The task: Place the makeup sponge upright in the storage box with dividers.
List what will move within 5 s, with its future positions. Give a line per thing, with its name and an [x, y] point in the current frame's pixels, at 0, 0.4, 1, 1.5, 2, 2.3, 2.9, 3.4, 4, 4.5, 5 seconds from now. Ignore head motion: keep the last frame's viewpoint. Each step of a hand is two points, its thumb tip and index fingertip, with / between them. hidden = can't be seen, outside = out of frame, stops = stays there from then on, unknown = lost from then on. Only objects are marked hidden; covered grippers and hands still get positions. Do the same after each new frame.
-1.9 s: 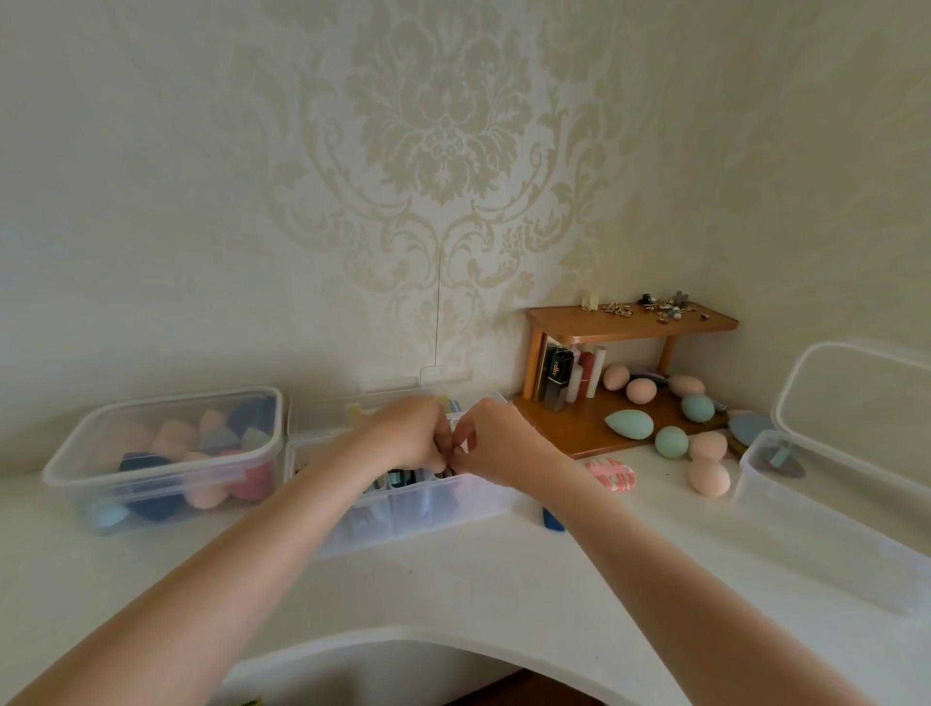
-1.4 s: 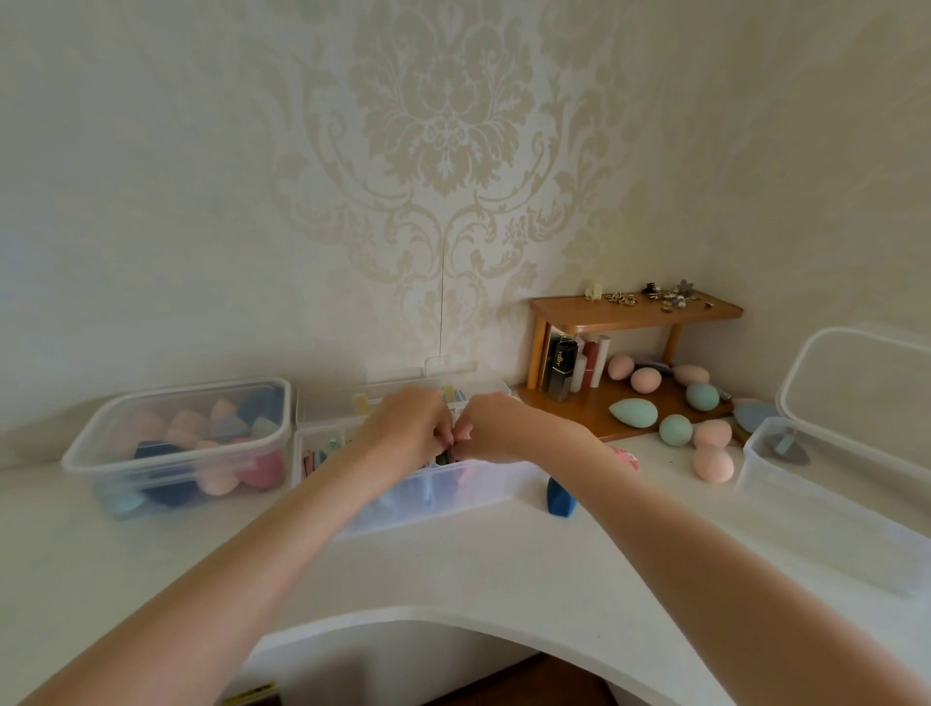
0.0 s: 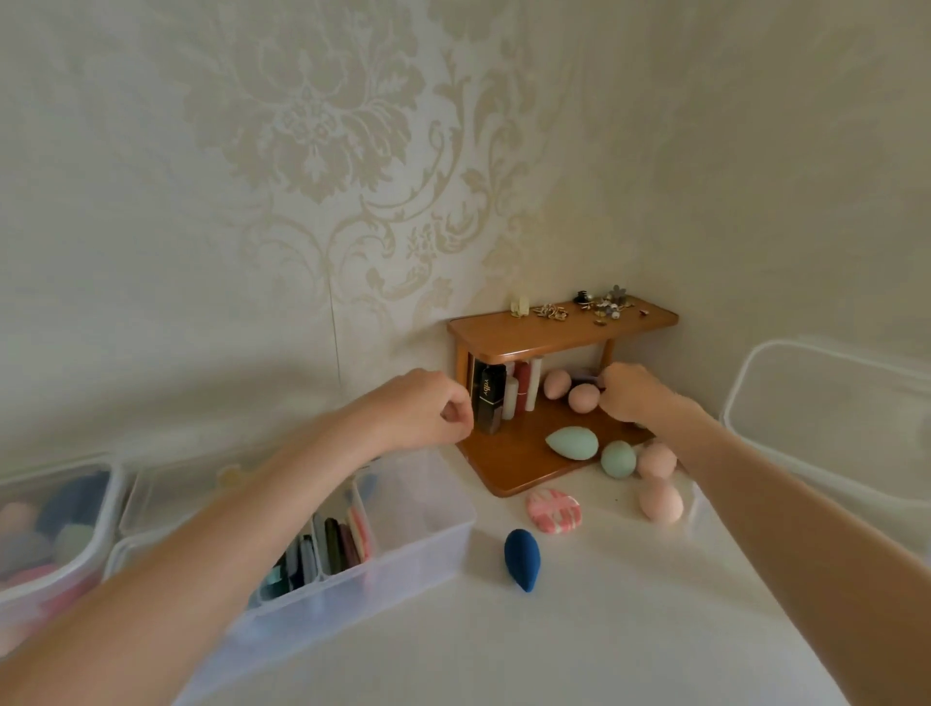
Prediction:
dark green round puff with black ribbon: hidden hidden [543, 481] [492, 429] [363, 497] [372, 527] [380, 527] stops
purple puff: hidden hidden [560, 510] [532, 516] [532, 516] [532, 516] [433, 461] [381, 530] [392, 525] stops
pink and white patterned puff: [553, 511] [553, 511] [553, 511] [553, 511] [553, 511] [553, 511] [553, 511] [553, 511] [546, 498] [481, 511] [404, 526]
left hand: [474, 424]/[477, 427] [484, 422]/[486, 427] [459, 450]/[463, 454] [373, 485]/[384, 490] [363, 509]/[388, 482] [362, 510]/[380, 516] [366, 504]/[381, 514] [369, 512]/[387, 509] [371, 505]/[393, 513] [374, 513]/[389, 513] [408, 463]/[425, 461]
right hand: [601, 392]/[601, 398] [612, 407]/[597, 381] [547, 468]/[548, 449] [503, 423]/[505, 402] [375, 495]/[375, 497] [496, 421]/[495, 421] [451, 438]/[453, 417] [386, 497]/[380, 511] [547, 500]/[556, 482] [386, 494]/[392, 482] [469, 419]/[467, 426]

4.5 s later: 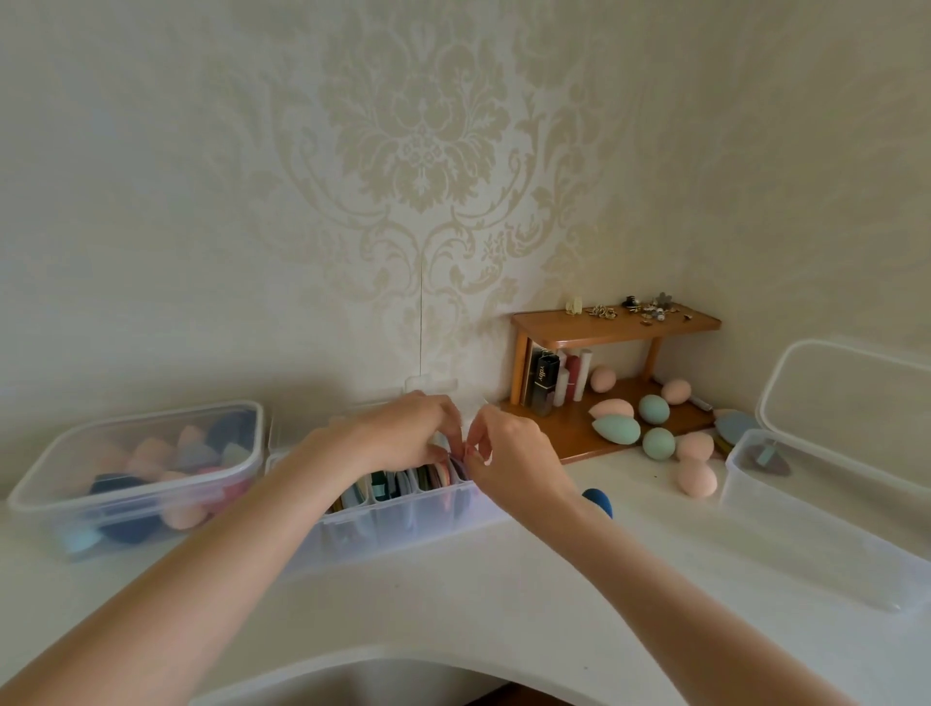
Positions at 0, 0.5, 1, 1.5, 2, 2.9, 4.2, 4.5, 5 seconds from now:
pink and white patterned puff: [535, 469] [475, 473] stops
gray-blue round puff: [736, 426] [736, 426] [733, 414] [730, 402] [508, 431] [502, 464] [497, 461] hidden hidden
olive-brown round puff: hidden hidden hidden [734, 450] [734, 450] [734, 450] [530, 424] [502, 447] [500, 467]
left hand: [453, 456]/[463, 460] [482, 417]/[495, 419] [559, 409]/[569, 417] [565, 416]/[574, 423] [469, 444]/[482, 445] [540, 422]/[550, 422] [493, 451]/[509, 444] [481, 450]/[496, 429] [486, 438]/[504, 450]
right hand: [465, 439]/[467, 433] [533, 387]/[529, 396] [720, 424]/[714, 418] [737, 393]/[721, 378] [507, 427]/[513, 405] [715, 409]/[713, 413] [536, 424]/[543, 411] [502, 419]/[506, 410] [604, 374]/[595, 387]

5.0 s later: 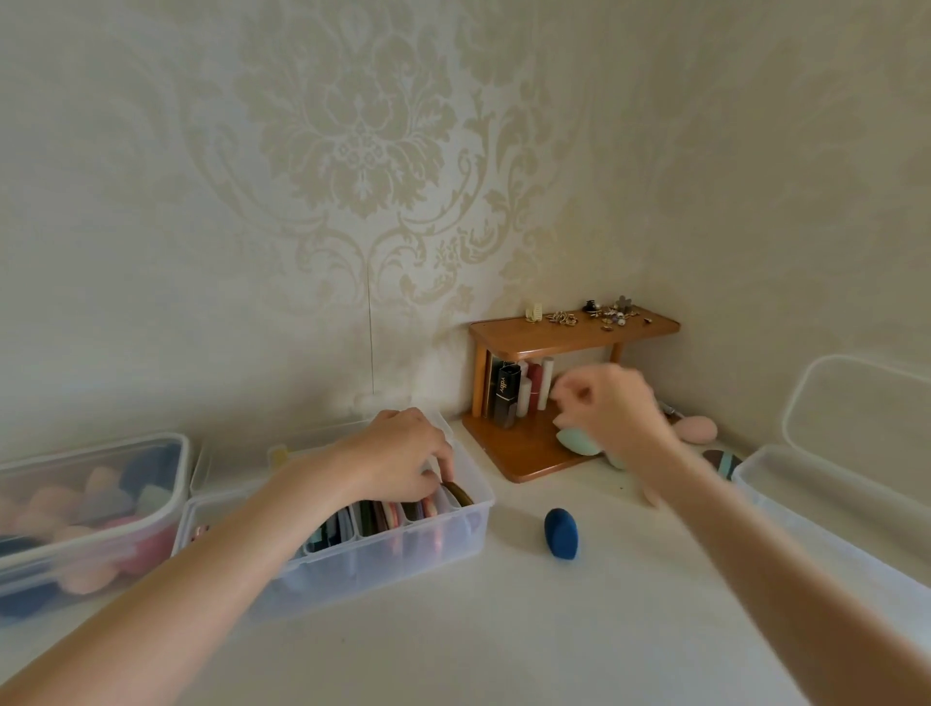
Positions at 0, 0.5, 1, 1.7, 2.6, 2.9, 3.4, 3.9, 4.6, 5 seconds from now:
dusty pink puff: hidden hidden [620, 368] [471, 488] [484, 501] stops
brown puff with teal ribbon: [723, 463] [723, 463] [723, 463] [723, 463] [715, 470] [687, 430] [471, 450] [437, 470] [426, 488] [431, 496]
left hand: [442, 462]/[463, 473] [461, 472]/[477, 486] [449, 470]/[474, 483] [452, 472]/[463, 480] [495, 454]/[501, 460] [489, 444]/[501, 448] [406, 457]/[436, 467] [403, 496]/[444, 499] [408, 486]/[419, 499] [421, 500]/[441, 502]
right hand: [565, 387]/[557, 400] [674, 445]/[655, 442] [614, 367]/[623, 371] [456, 460]/[454, 464] [694, 439]/[687, 438] [670, 400]/[661, 394] [468, 422]/[472, 414] [439, 438]/[438, 426] [412, 483]/[424, 483] [430, 505]/[430, 495]

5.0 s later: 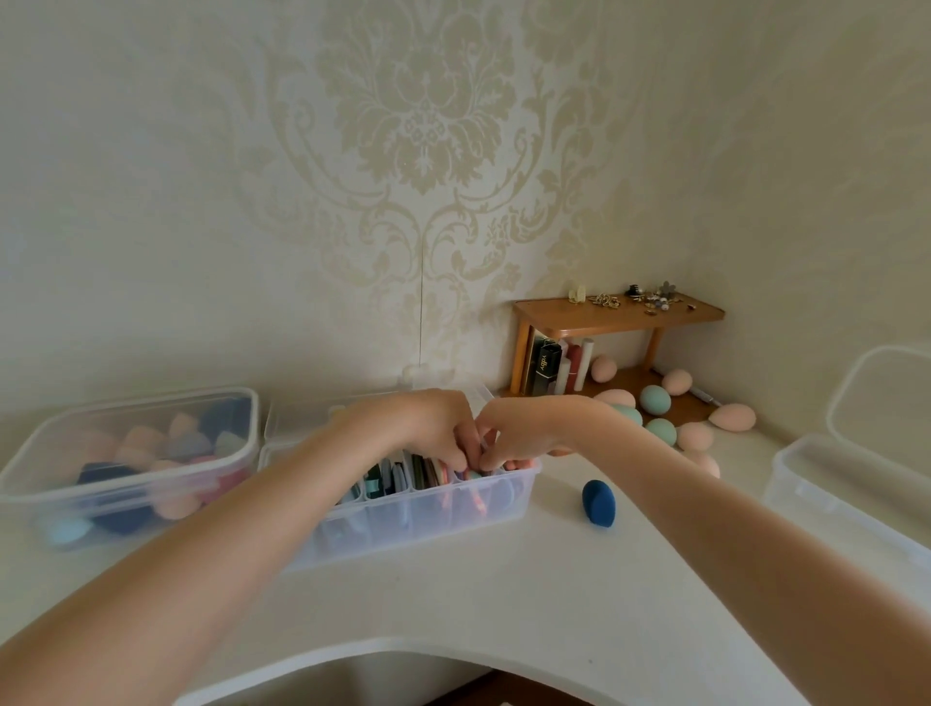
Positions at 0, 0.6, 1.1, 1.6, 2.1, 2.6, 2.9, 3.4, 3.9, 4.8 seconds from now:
clear divided storage box with yellow handle: [402, 495] [402, 495] [402, 495] [403, 490] [403, 483] [446, 481] [450, 493] [450, 519] [418, 521] [302, 510]
closed clear container full of sponges: [135, 466] [135, 466] [135, 466] [135, 466] [135, 466] [135, 466] [135, 466] [135, 466] [135, 466] [121, 353]
left hand: [468, 462]/[486, 466] [470, 438]/[474, 441] [401, 436]/[405, 438] [403, 494]/[405, 486] [360, 483]/[359, 448] [400, 431]/[410, 405] [387, 349]/[393, 336] [397, 508]/[391, 478] [379, 492]/[375, 471] [99, 408]/[98, 358]
right hand: [477, 467]/[474, 460] [478, 471]/[471, 456] [472, 415]/[456, 404] [457, 483]/[453, 464] [488, 426]/[499, 404] [527, 426]/[523, 406] [519, 359]/[523, 334] [504, 491]/[505, 474] [485, 491]/[473, 437] [397, 495]/[390, 430]

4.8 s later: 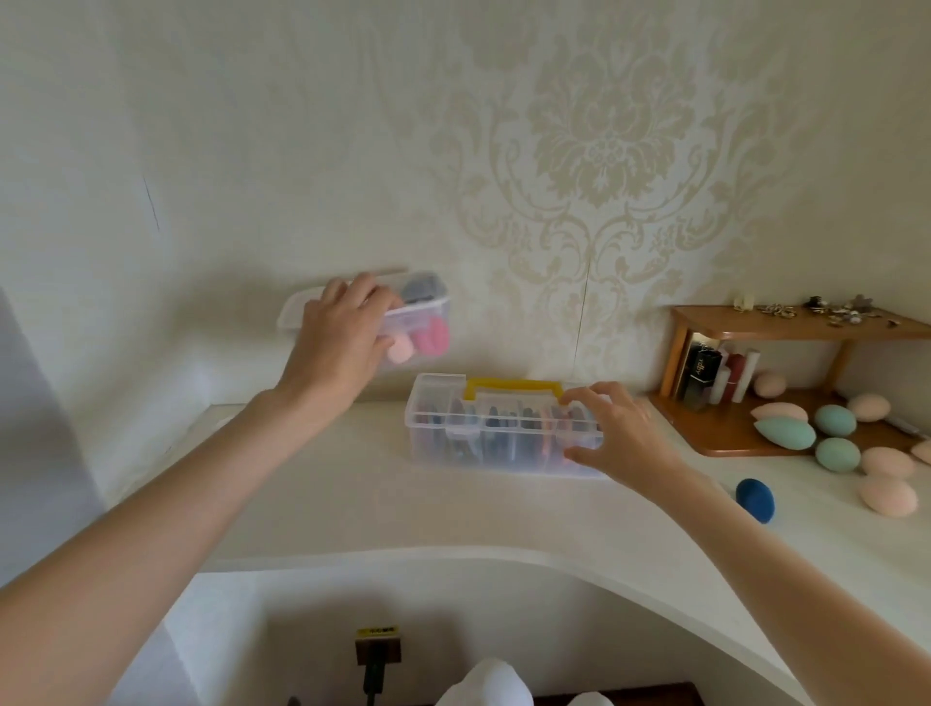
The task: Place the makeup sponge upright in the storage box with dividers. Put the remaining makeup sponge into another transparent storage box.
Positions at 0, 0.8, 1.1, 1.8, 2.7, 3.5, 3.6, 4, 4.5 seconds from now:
clear divided storage box with yellow handle: [503, 429] [297, 404] [284, 404] hidden [338, 389] stops
closed clear container full of sponges: [375, 320] [237, 347] [207, 347] hidden [334, 331] stops
clear container with open hinged lid: outside outside outside outside [772, 377] [554, 426] [549, 427] [573, 420] [634, 433]
blue teardrop sponge: hidden [607, 414] [607, 414] [607, 414] [607, 414] [607, 414] [608, 414] [673, 367] [593, 421]
left hand: [378, 348]/[382, 315] [223, 379]/[238, 344] [224, 372]/[238, 340] [747, 434]/[774, 414] [620, 323]/[628, 301] [489, 391]/[495, 360] [481, 392]/[492, 361] [507, 392]/[508, 358] [577, 404]/[569, 368]
right hand: [558, 451]/[554, 399] [390, 402]/[378, 384] [378, 405]/[356, 389] [869, 459]/[862, 432] [709, 399]/[668, 366] [651, 388]/[642, 386] [626, 421]/[621, 398] [668, 368]/[675, 342] [596, 423]/[594, 395]

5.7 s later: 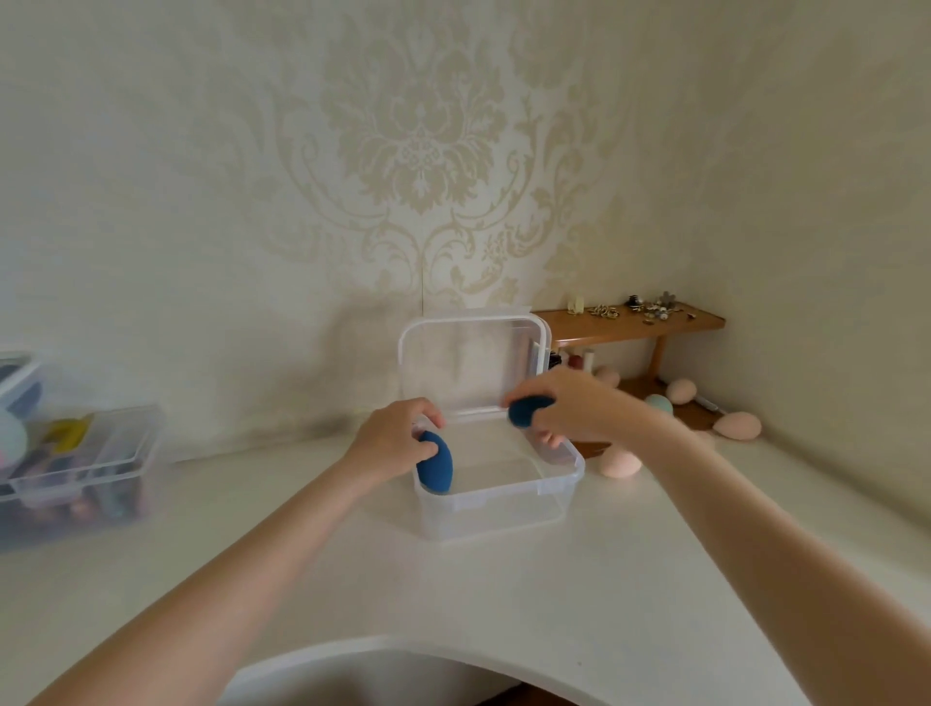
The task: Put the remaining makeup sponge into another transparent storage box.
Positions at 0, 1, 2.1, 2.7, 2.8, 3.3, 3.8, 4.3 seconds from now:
blue teardrop sponge: [433, 461] [441, 476] [443, 473] [441, 472] [440, 472] [442, 473] [448, 481] hidden
dark blue angled sponge: [529, 410] [465, 460] [468, 456] [468, 456] [469, 458] [470, 457] [472, 463] [474, 469]
peach egg-shaped sponge: [620, 461] [620, 461] [495, 455] [495, 455] [497, 455] [497, 454] [501, 462] [500, 460]
mint teardrop sponge: [615, 428] [615, 428] [615, 428] [615, 428] [608, 423] [529, 437] stops
left hand: [429, 444]/[444, 428] [448, 452]/[474, 441] [443, 447]/[491, 425] [434, 444]/[495, 444] [429, 444]/[495, 443] [438, 445]/[495, 445] [456, 456]/[526, 451] [466, 451]/[529, 438]
right hand: [531, 415]/[497, 403] [482, 454]/[470, 446] [494, 436]/[504, 437] [613, 424]/[608, 399] [623, 435]/[612, 400] [526, 436]/[528, 418] [547, 438]/[537, 430] [613, 414]/[602, 389]

